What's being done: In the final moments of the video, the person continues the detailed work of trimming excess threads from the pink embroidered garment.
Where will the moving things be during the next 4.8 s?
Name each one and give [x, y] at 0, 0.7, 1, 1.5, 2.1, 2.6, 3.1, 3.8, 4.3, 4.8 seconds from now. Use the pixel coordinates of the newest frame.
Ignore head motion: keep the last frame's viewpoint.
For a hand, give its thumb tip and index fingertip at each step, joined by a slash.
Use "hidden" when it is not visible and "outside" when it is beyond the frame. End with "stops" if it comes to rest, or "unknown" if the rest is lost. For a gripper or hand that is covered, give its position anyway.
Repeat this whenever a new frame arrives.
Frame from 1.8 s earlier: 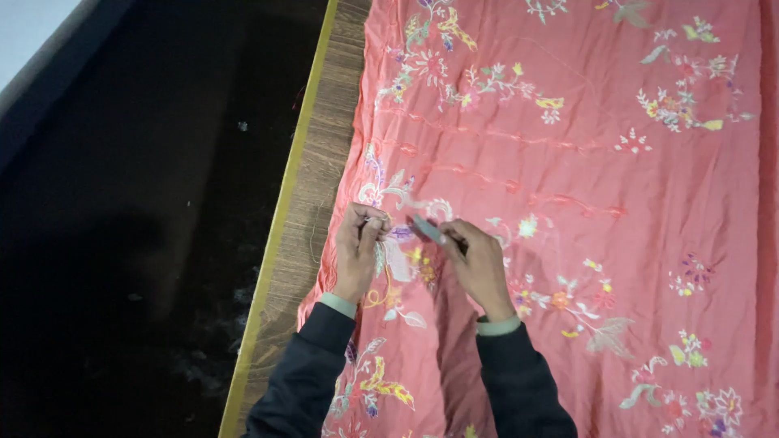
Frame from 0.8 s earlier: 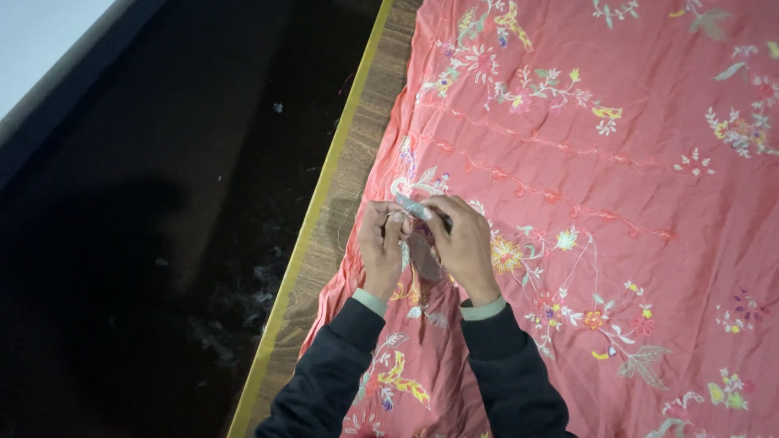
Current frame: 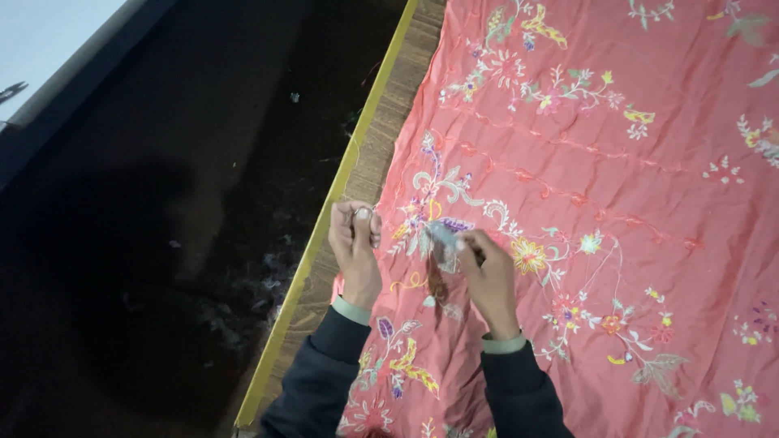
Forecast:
small flat metal blade: [443, 236] [463, 220] [455, 199] [416, 209] [433, 240] [438, 236] [442, 236] [442, 247] [568, 288] [644, 268]
left hand: [363, 208]/[368, 209] [413, 211]/[412, 209] [412, 199]/[412, 198] [392, 200]/[391, 202] [368, 236]/[363, 213] [253, 217]/[261, 216] [415, 177]/[409, 173] [408, 167]/[411, 153] [536, 238]/[529, 237] [549, 249]/[547, 242]
right hand: [461, 249]/[455, 239] [470, 236]/[469, 227] [461, 214]/[463, 206] [424, 216]/[420, 205] [446, 252]/[441, 242] [452, 249]/[447, 241] [455, 250]/[450, 241] [456, 264]/[453, 254] [562, 307]/[559, 305] [643, 290]/[643, 288]

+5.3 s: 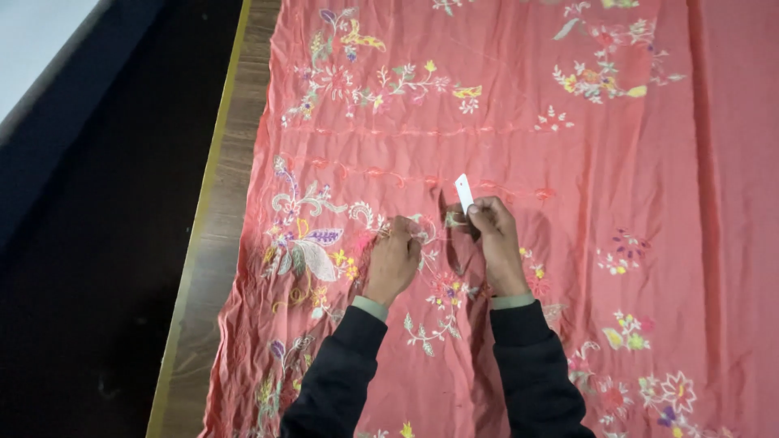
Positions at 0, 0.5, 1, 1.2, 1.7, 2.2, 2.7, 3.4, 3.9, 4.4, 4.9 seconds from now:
small flat metal blade: [465, 193] [502, 220] [475, 217] [420, 219] [469, 207] [517, 251] [513, 268] [373, 233] [378, 239] [350, 228] [425, 246]
pink embroidered garment: [489, 214] [487, 221] [486, 217] [484, 219] [485, 218] [484, 220] [489, 224] [470, 216] [464, 214] [465, 222] [475, 222]
left hand: [418, 242]/[412, 238] [425, 250]/[418, 249] [420, 244]/[417, 242] [420, 244]/[421, 247] [413, 255]/[420, 254] [397, 257]/[409, 260] [386, 261]/[387, 272] [359, 259]/[356, 269] [356, 260]/[354, 266] [341, 263]/[333, 274] [377, 235]/[381, 225]
right hand: [471, 207]/[470, 205] [504, 232]/[502, 232] [481, 232]/[482, 229] [428, 221]/[428, 216] [482, 218]/[480, 212] [529, 268]/[527, 265] [525, 284]/[523, 276] [383, 246]/[379, 235] [389, 252]/[386, 240] [362, 241]/[356, 227] [433, 264]/[434, 250]

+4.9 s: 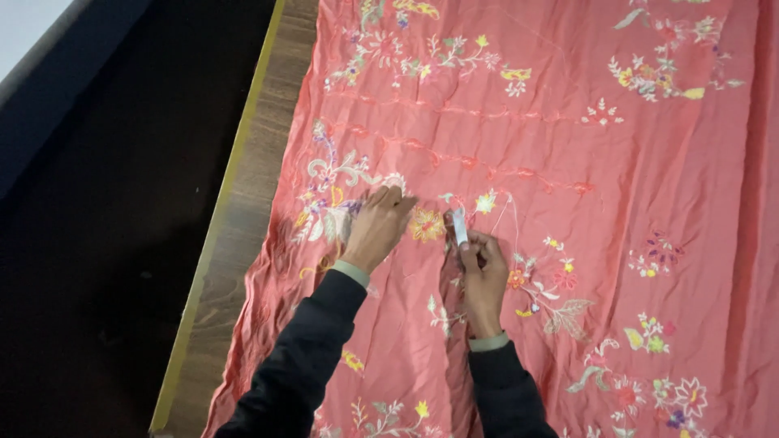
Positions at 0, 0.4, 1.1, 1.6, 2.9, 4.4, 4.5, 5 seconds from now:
small flat metal blade: [460, 227] [455, 227] [393, 185] [536, 252] [560, 262] [489, 262] [498, 259] [473, 263]
pink embroidered garment: [521, 209] [521, 209] [522, 206] [537, 220] [547, 210] [547, 222] [547, 224] [555, 232]
left hand: [409, 212]/[415, 202] [400, 233]/[403, 224] [376, 209]/[383, 212] [470, 232]/[477, 224] [494, 232]/[501, 230] [461, 251]/[474, 253] [464, 256]/[477, 256] [444, 267]/[454, 263]
right hand: [466, 246]/[468, 233] [463, 246]/[467, 231] [401, 198]/[398, 181] [536, 276]/[541, 265] [563, 283]/[568, 275] [499, 272]/[495, 259] [513, 270]/[507, 257] [491, 276]/[488, 267]

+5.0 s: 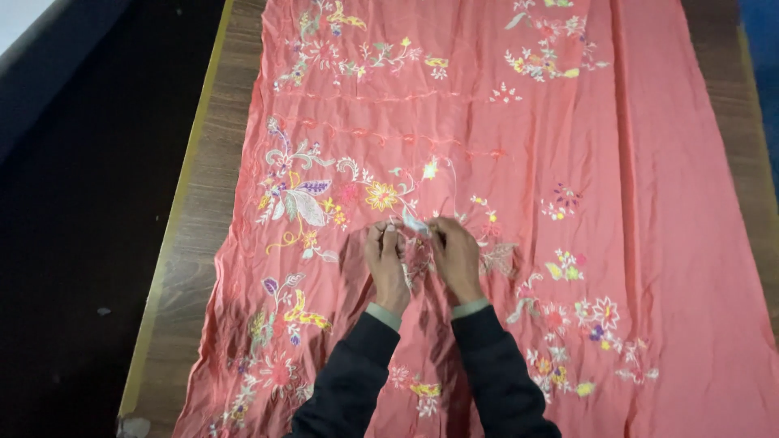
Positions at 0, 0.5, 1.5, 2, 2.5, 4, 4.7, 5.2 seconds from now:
small flat metal blade: [415, 224] [461, 264] [442, 228] [410, 223] [405, 194] [501, 227] [478, 192] [475, 216]
pink embroidered garment: [472, 184] [472, 191] [472, 191] [471, 185] [476, 183] [477, 191] [494, 174] [496, 172]
left hand: [390, 229]/[399, 225] [397, 222]/[401, 217] [387, 237]/[392, 232] [401, 221]/[399, 221] [365, 190]/[369, 188] [430, 191]/[432, 187] [457, 181]/[462, 189] [453, 175]/[465, 180]
right hand: [432, 233]/[427, 226] [472, 278]/[472, 272] [453, 241]/[453, 230] [420, 225]/[412, 217] [419, 206]/[413, 193] [503, 245]/[505, 235] [489, 203]/[486, 193] [493, 227]/[483, 218]

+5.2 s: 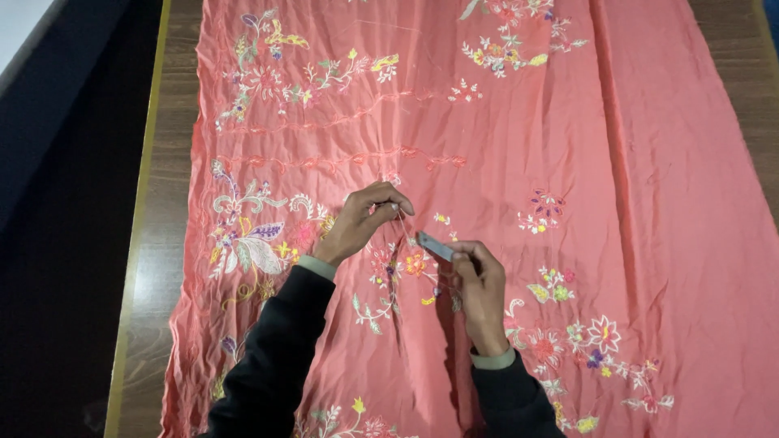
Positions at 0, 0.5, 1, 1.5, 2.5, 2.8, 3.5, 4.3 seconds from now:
small flat metal blade: [436, 247] [435, 258] [420, 256] [429, 209] [369, 185] [368, 193] [484, 222] [447, 221]
left hand: [401, 207]/[415, 211] [402, 205]/[416, 209] [406, 205]/[419, 209] [367, 186]/[375, 180] [371, 205]/[379, 203] [376, 212]/[384, 211] [436, 254]/[428, 242] [453, 249]/[460, 248]
right hand: [456, 258]/[445, 248] [455, 268]/[446, 259] [439, 260]/[430, 253] [442, 220]/[441, 207] [391, 187]/[380, 177] [386, 190]/[376, 185] [499, 236]/[498, 221] [465, 221]/[457, 214]

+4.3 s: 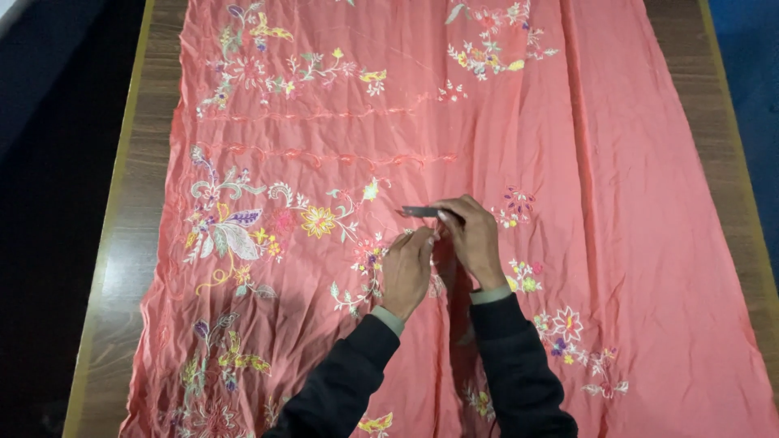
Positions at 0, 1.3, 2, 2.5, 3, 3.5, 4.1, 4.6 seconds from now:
small flat metal blade: [421, 212] [396, 269] [394, 279] [447, 332] [490, 318] [523, 325] [421, 238] [442, 274]
pink embroidered garment: [430, 202] [425, 200] [422, 207] [422, 207] [422, 207] [422, 207] [428, 213] [434, 220]
left hand: [426, 239]/[434, 239] [363, 270]/[371, 265] [306, 286]/[320, 288] [371, 248]/[368, 244] [403, 280]/[404, 275] [417, 239]/[411, 240] [416, 250]/[416, 246] [376, 267]/[376, 265]
right hand: [438, 212]/[431, 205] [406, 272]/[402, 263] [409, 290]/[407, 277] [455, 356]/[457, 343] [501, 334]/[503, 322] [532, 345]/[530, 333] [435, 248]/[431, 236] [461, 282]/[455, 268]

